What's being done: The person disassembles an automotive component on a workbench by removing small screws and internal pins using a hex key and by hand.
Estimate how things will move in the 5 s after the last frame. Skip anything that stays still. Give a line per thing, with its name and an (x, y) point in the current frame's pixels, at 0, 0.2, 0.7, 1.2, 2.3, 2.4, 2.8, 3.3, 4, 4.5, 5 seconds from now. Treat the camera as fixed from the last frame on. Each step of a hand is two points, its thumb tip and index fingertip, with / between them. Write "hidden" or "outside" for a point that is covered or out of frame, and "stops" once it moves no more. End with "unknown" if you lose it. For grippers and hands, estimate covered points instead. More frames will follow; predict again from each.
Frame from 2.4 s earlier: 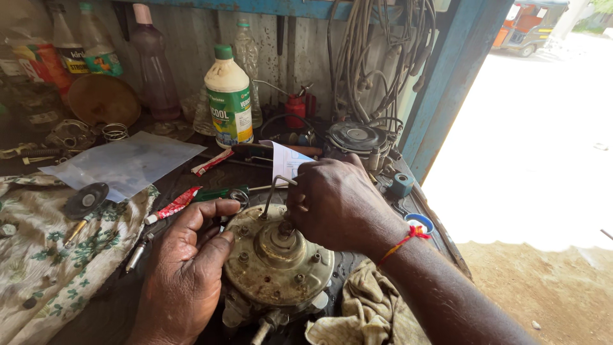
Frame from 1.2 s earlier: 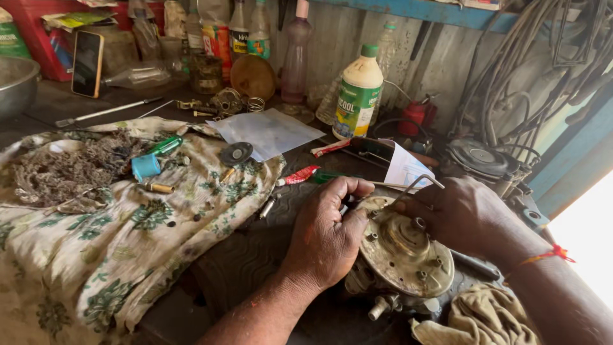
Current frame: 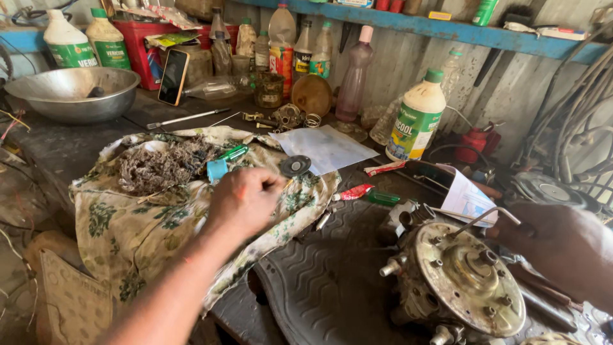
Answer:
left hand: (282, 186)/(283, 188) (276, 205)/(277, 199) (280, 175)/(280, 172) (278, 179)/(282, 180) (496, 240)/(493, 248) (494, 241)/(491, 248) (473, 230)/(474, 234) (479, 231)/(473, 230) (480, 238)/(469, 219) (438, 159)/(438, 152) (430, 199)/(431, 192)
right hand: (489, 230)/(506, 229) (492, 230)/(507, 231) (493, 231)/(507, 223) (495, 232)/(509, 235) (503, 269)/(494, 267) (499, 264)/(499, 268) (514, 258)/(522, 247) (513, 260)/(526, 244) (509, 261)/(525, 243) outside outside

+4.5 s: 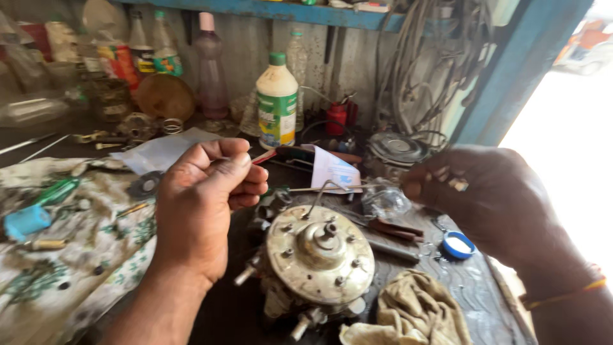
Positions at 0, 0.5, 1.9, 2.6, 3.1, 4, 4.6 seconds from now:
left hand: (241, 161)/(244, 153) (267, 197)/(270, 188) (271, 199)/(270, 192) (271, 199)/(270, 193) (271, 200)/(271, 192) (253, 190)/(255, 183) (243, 188)/(245, 181)
right hand: (414, 188)/(412, 183) (458, 232)/(461, 230) (309, 274)/(306, 264) (307, 279)/(311, 272) (307, 275)/(306, 269) (320, 278)/(335, 280) (303, 270)/(332, 281)

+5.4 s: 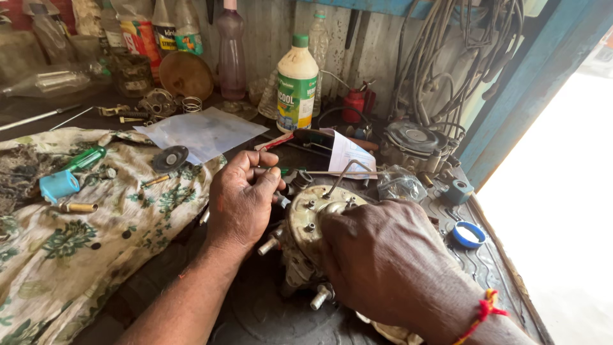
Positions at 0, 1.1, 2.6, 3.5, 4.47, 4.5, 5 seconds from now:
L-shaped metal hex key: (345, 170) (345, 170) (345, 170) hidden (351, 226) (351, 227) (353, 232)
round metal automotive component: (313, 238) (313, 238) (313, 238) (338, 231) (339, 251) (340, 249) (337, 255)
left hand: (276, 170)/(276, 163) (275, 169)/(273, 161) (293, 155)/(294, 154) (334, 184)/(346, 183) (342, 250)/(352, 237) (343, 250)/(352, 237) (348, 255)/(351, 242)
right hand: (323, 245)/(343, 246) (324, 241)/(353, 254) (398, 165)/(393, 157) (374, 153)/(377, 156) (355, 228)/(358, 217) (354, 227)/(357, 217) (390, 238)/(362, 217)

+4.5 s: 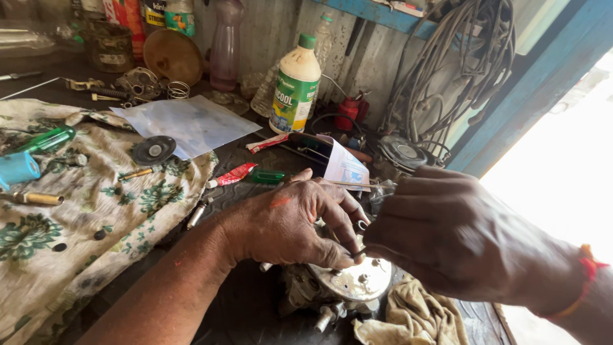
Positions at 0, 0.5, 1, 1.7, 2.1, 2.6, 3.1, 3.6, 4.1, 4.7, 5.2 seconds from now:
L-shaped metal hex key: (360, 252) (358, 256) (366, 253) (365, 253) (374, 243) (355, 258) (360, 252) (365, 247) (354, 254) (362, 256) (365, 248)
round metal automotive component: (345, 274) (339, 282) (349, 286) (354, 290) (348, 289) (352, 288) (352, 282) (337, 286) (347, 283) (352, 281) (350, 280)
left hand: (345, 274)/(353, 259) (351, 280)/(351, 264) (356, 285)/(351, 257) (352, 287)/(350, 271) (348, 286)/(361, 246) (351, 288)/(349, 272) (346, 286)/(346, 271) (346, 286)/(344, 269) (346, 285)/(345, 268) (344, 285)/(346, 273) (345, 282)/(346, 265)
right hand: (366, 254)/(370, 244) (400, 267)/(372, 241) (366, 238)/(374, 210) (420, 242)/(410, 232) (373, 253)/(366, 206) (375, 248)/(410, 268) (401, 249)/(392, 233) (367, 268)/(367, 224) (369, 239)/(405, 257) (412, 246)/(375, 233) (347, 213)/(359, 243)

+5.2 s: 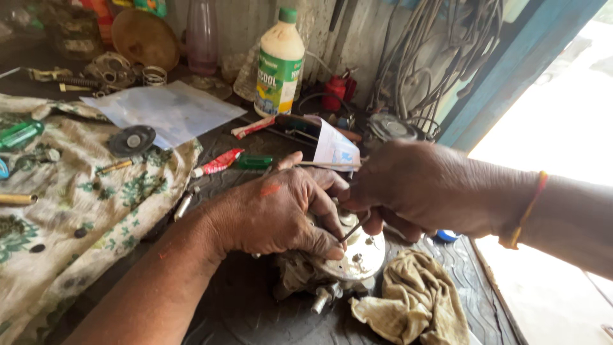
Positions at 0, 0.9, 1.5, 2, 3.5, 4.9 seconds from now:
L-shaped metal hex key: (356, 227) (367, 181) (369, 182) (364, 180) hidden hidden
round metal automotive component: (340, 261) (343, 237) (342, 237) (341, 237) (323, 247) (333, 253)
left hand: (338, 263)/(338, 246) (346, 225)/(351, 147) (346, 226)/(353, 155) (344, 225)/(355, 155) (389, 171)/(382, 175) (400, 171)/(382, 175)
right hand: (336, 193)/(350, 223) (391, 172)/(406, 176) (385, 179)/(377, 166) (363, 156)/(389, 172) (368, 208)/(362, 194) (371, 204)/(367, 190)

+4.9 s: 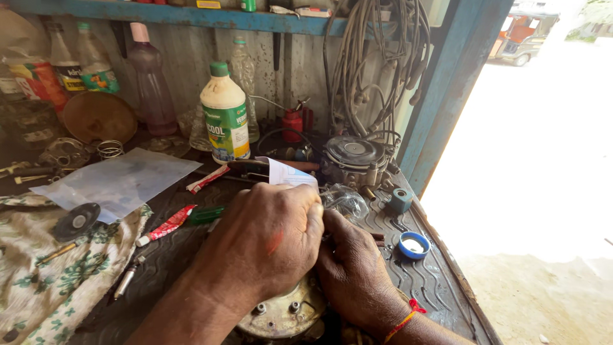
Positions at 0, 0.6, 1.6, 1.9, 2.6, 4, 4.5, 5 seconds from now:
L-shaped metal hex key: hidden (295, 220) (296, 208) (302, 192) hidden hidden (291, 225) (293, 220)
round metal automotive component: (283, 305) (268, 295) (268, 293) (268, 292) (269, 289) (278, 306) (267, 293) (269, 294)
left hand: (324, 208)/(310, 214) (314, 191)/(316, 203) (300, 180)/(302, 191) (317, 205)/(317, 200) (300, 196)/(307, 189) (309, 209)/(307, 205) (309, 190)/(313, 196) (302, 219)/(313, 217)

